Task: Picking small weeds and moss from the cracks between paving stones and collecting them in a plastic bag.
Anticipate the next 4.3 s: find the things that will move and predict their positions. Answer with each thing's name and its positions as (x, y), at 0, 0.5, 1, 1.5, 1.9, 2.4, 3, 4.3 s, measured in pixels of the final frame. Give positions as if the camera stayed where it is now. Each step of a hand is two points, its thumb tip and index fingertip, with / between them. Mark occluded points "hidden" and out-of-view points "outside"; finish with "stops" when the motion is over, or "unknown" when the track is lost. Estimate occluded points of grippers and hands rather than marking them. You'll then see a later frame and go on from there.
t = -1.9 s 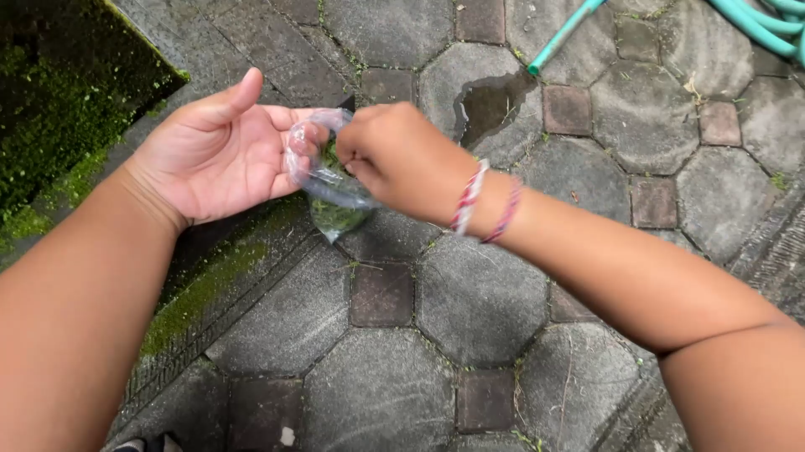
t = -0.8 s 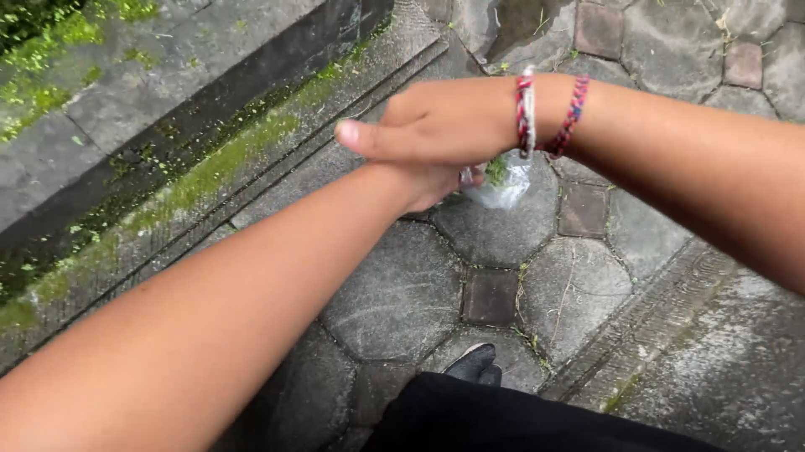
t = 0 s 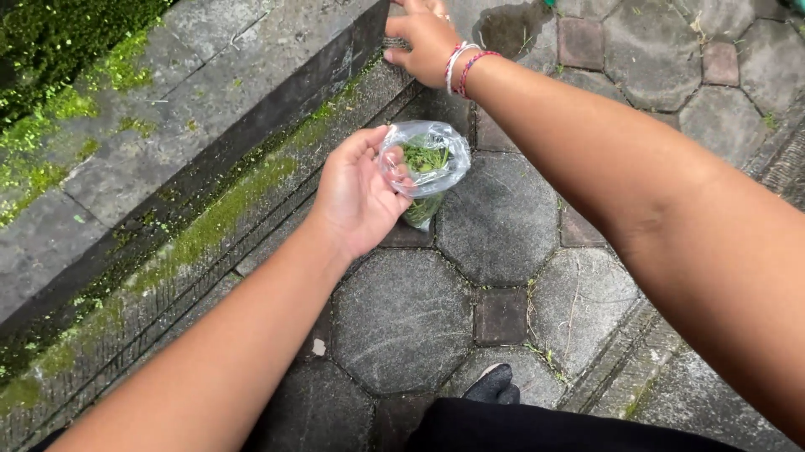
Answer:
clear plastic bag of weeds: (424, 168) (418, 162) (414, 158) (440, 167) (471, 202) (418, 179) (381, 186) (382, 191)
left hand: (388, 131)/(387, 139) (377, 131)/(377, 138) (371, 125)/(371, 131) (429, 151)/(417, 155) (467, 165)/(476, 175) (397, 150)/(417, 154) (361, 163)/(369, 168) (353, 164)/(367, 170)
right hand: (385, 55)/(392, 50) (382, 42)/(393, 43) (404, 104)/(406, 106) (450, 159)/(471, 152) (489, 193)/(506, 181) (510, 93)/(508, 98) (492, 92)/(493, 98) unknown

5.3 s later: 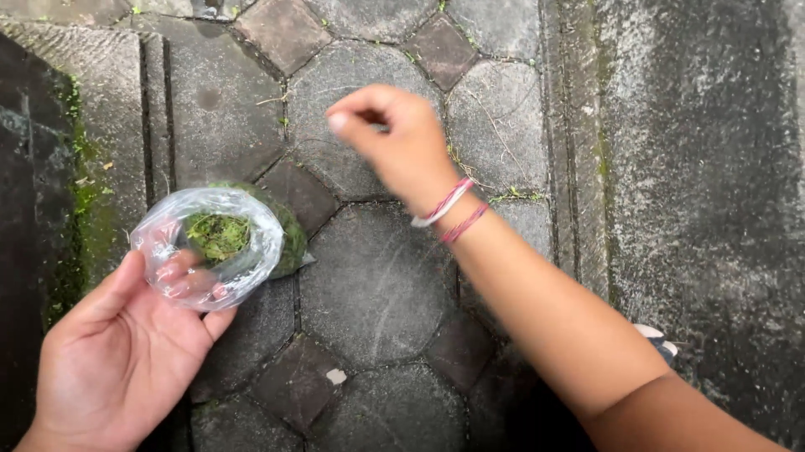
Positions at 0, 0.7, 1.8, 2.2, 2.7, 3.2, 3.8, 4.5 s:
clear plastic bag of weeds: (221, 244) (228, 246) (232, 241) (230, 243) (214, 258) (217, 196) (356, 234) (427, 398)
left hand: (141, 251)/(167, 241) (149, 253)/(189, 234) (156, 253)/(195, 233) (157, 256)/(182, 246) (160, 248)/(197, 225) (158, 220)/(194, 168) (294, 239)/(297, 233) (397, 424)/outside
right hand: (334, 121)/(331, 117) (447, 71)/(440, 60) (421, 9)/(427, 20) (405, 16)/(417, 29) (233, 197)/(228, 200) (296, 241)/(278, 200) (448, 261)/(411, 235) (425, 336)/(451, 357)

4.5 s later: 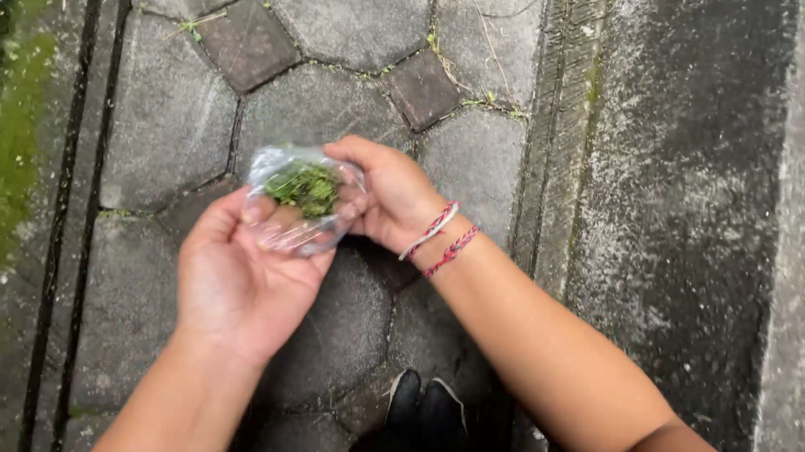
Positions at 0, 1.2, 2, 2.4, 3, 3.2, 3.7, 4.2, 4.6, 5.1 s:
clear plastic bag of weeds: (303, 197) (345, 266) (346, 264) (346, 262) (343, 258) (328, 245) (309, 244) (317, 250) (314, 251) (310, 252)
left hand: (252, 193)/(246, 226) (291, 261)/(301, 287) (293, 263)/(303, 287) (295, 260)/(305, 284) (288, 252)/(299, 273) (272, 235)/(289, 253) (247, 242)/(268, 257) (255, 251)/(273, 267) (253, 252)/(271, 268) (250, 255)/(267, 271)
right hand: (325, 149)/(348, 177) (497, 99)/(491, 102) (482, 103)/(478, 108) (470, 103)/(469, 106) (430, 91)/(431, 92) (341, 210)/(340, 202) (388, 76)/(378, 79) (428, 41)/(426, 34) (432, 38)/(429, 44) (392, 67)/(394, 70)

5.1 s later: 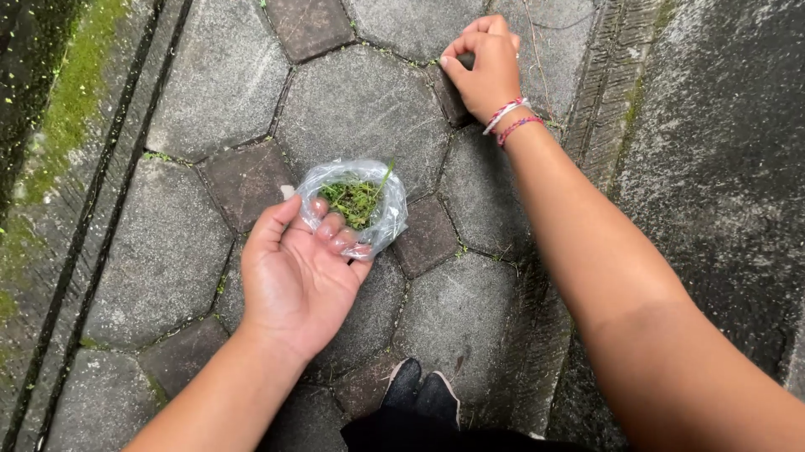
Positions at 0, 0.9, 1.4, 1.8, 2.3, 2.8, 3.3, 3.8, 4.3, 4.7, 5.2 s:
clear plastic bag of weeds: (352, 207) (348, 209) (345, 208) (321, 211) (331, 213) (308, 208) (295, 224) (290, 229) (287, 233) (284, 223) (241, 212)
left hand: (296, 200)/(311, 217) (296, 197)/(307, 217) (292, 197)/(304, 215) (288, 201)/(301, 217) (284, 205)/(291, 212) (298, 204)/(287, 216) (267, 222)/(259, 232) (261, 228)/(259, 234) (253, 231)/(256, 240) (244, 218)/(249, 227) (176, 201)/(198, 215)
right hand: (445, 57)/(446, 60) (446, 63)/(441, 36) (357, 158)/(357, 157) (343, 212)/(346, 196) (353, 198)/(349, 150) (337, 200)/(326, 154) (397, 52)/(376, 41) (384, 45)/(379, 47) (357, 30)/(347, 22) (341, 31)/(345, 33) (240, 201)/(243, 190)

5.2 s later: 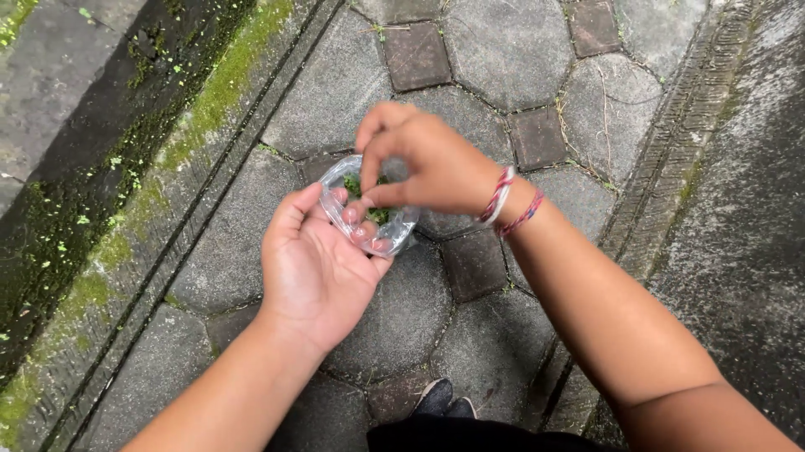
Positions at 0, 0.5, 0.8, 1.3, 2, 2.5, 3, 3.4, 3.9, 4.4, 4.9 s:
clear plastic bag of weeds: (367, 207) (362, 222) (361, 235) (358, 238) (269, 275) outside outside outside (49, 432) (66, 422) (39, 441)
left hand: (319, 187)/(333, 202) (312, 212)/(328, 223) (312, 226)/(327, 238) (310, 232)/(329, 239) (242, 250)/(232, 241) outside outside outside outside/(8, 417) (4, 428)/(25, 411) outside
right hand: (360, 198)/(365, 189) outside (462, 1)/outside (458, 4)/(454, 10) (280, 271)/(273, 255) outside outside outside outside outside outside

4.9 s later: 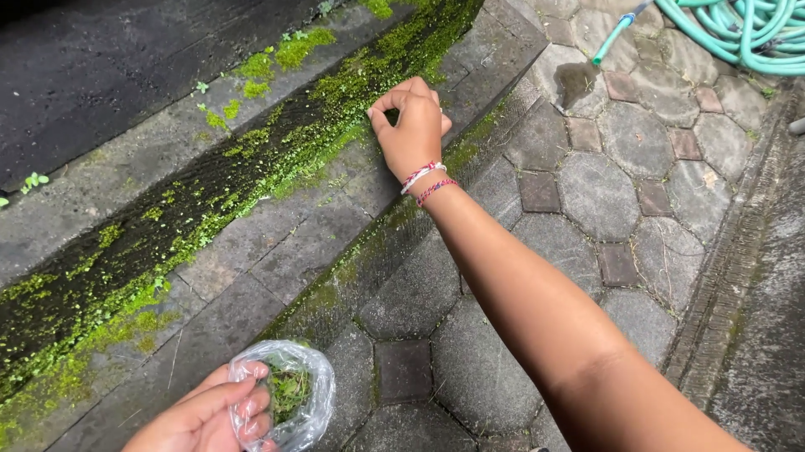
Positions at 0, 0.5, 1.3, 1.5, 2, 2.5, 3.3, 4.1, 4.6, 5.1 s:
clear plastic bag of weeds: (283, 394) (285, 398) (309, 360) (306, 346) (338, 323) (382, 310) (377, 345) (363, 336) (372, 317) (370, 336)
left hand: (250, 382)/(260, 372) (250, 385)/(261, 376) (277, 346)/(278, 337) (280, 329)/(282, 322) (326, 310)/(322, 313) (360, 298)/(368, 296) (356, 332)/(364, 328) (350, 313)/(368, 305) (353, 299)/(361, 298) (356, 318)/(372, 319)
right hand: (374, 112)/(375, 118) (360, 115)/(366, 118) (334, 187)/(341, 191) (309, 327)/(311, 326) (352, 310)/(372, 294) (454, 254)/(449, 250) (446, 228)/(443, 229) (378, 305)/(378, 303) (396, 323)/(406, 317) (387, 338)/(399, 313)

